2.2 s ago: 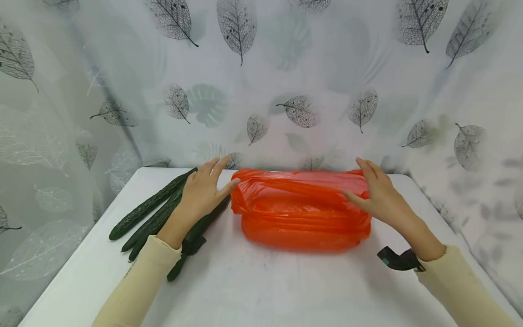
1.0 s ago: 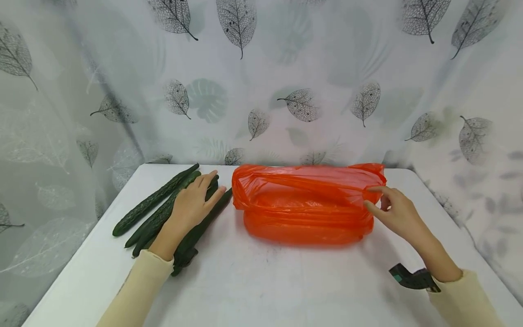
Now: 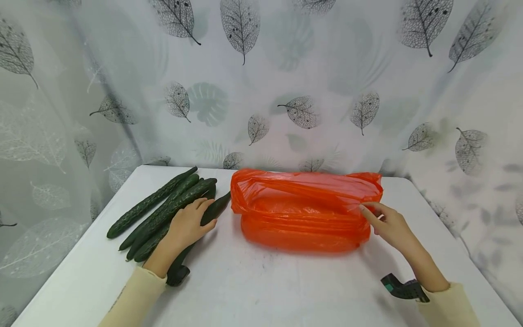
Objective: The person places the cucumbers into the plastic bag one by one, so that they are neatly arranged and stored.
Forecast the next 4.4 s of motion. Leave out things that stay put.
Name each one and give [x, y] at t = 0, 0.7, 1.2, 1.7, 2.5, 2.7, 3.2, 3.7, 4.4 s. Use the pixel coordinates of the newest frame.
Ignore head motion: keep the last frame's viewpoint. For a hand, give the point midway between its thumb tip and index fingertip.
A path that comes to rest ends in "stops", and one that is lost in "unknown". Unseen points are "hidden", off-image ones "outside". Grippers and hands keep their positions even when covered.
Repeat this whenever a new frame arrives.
left hand: [216, 210] [214, 217] [211, 219] [209, 222] [213, 221] [213, 219] [217, 220] [218, 220] [221, 217]
right hand: [362, 208] [363, 212] [365, 211] [365, 211] [366, 213] [367, 212] [370, 212] stops

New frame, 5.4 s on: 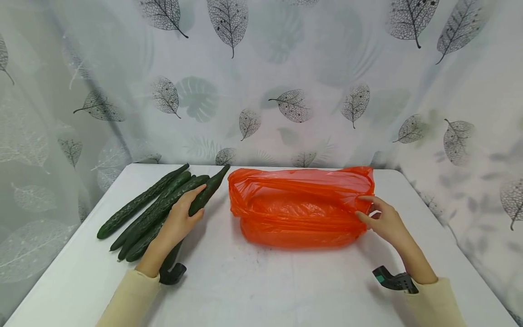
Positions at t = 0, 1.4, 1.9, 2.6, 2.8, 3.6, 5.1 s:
dark green cucumber with pointed tip: [190, 214] [204, 181] [220, 171] [253, 159] [261, 156] [287, 155] [297, 187]
left hand: [207, 197] [227, 170] [244, 164] [274, 157] [281, 155] [309, 153] [312, 186]

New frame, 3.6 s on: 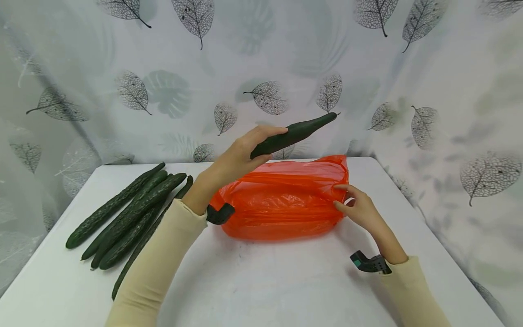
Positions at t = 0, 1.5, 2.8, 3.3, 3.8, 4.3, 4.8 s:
dark green cucumber with pointed tip: [259, 148] [273, 180] [276, 206] [283, 208] [288, 210] [286, 224] [282, 227]
left hand: [282, 146] [288, 179] [285, 207] [294, 207] [298, 211] [295, 222] [287, 221]

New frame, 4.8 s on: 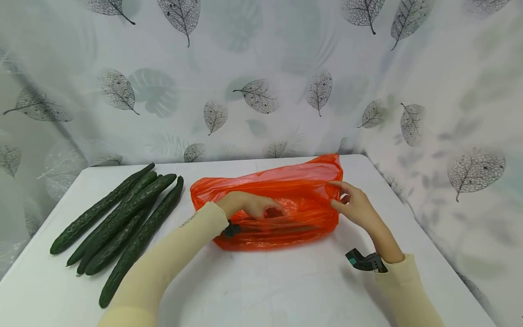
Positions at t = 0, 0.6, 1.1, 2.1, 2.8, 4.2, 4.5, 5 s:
left hand: [279, 220] [272, 217] [260, 211] [242, 209] [211, 208] [135, 201] [128, 202] [127, 207]
right hand: [333, 192] [331, 193] [329, 193] [327, 195] stops

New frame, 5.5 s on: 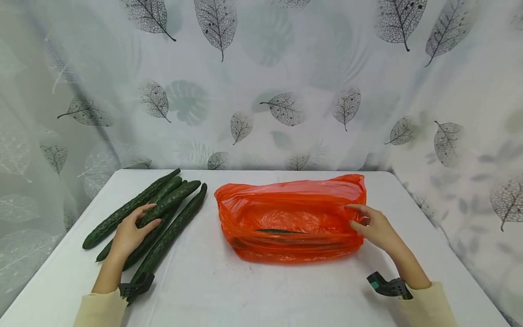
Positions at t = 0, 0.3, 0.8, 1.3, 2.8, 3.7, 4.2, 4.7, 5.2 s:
dark green cucumber with rounded tip: [148, 217] [148, 217] [148, 217] [145, 214] [156, 200] [192, 192] [219, 187] [244, 187] [265, 185]
left hand: [160, 212] [159, 212] [159, 212] [156, 209] [169, 195] [204, 187] [230, 185] [255, 186] [275, 186]

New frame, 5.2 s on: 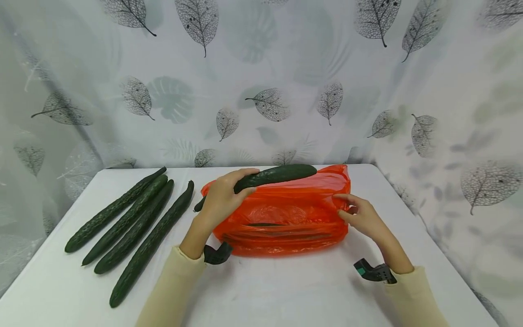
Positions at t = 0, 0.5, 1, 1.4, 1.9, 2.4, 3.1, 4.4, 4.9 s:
dark green cucumber with rounded tip: [251, 181] [271, 181] [280, 180] [277, 189] [278, 199] [276, 207] [272, 216] [275, 218] [277, 217]
left hand: [260, 181] [279, 182] [287, 181] [286, 189] [288, 201] [286, 209] [281, 216] [274, 215] [271, 203]

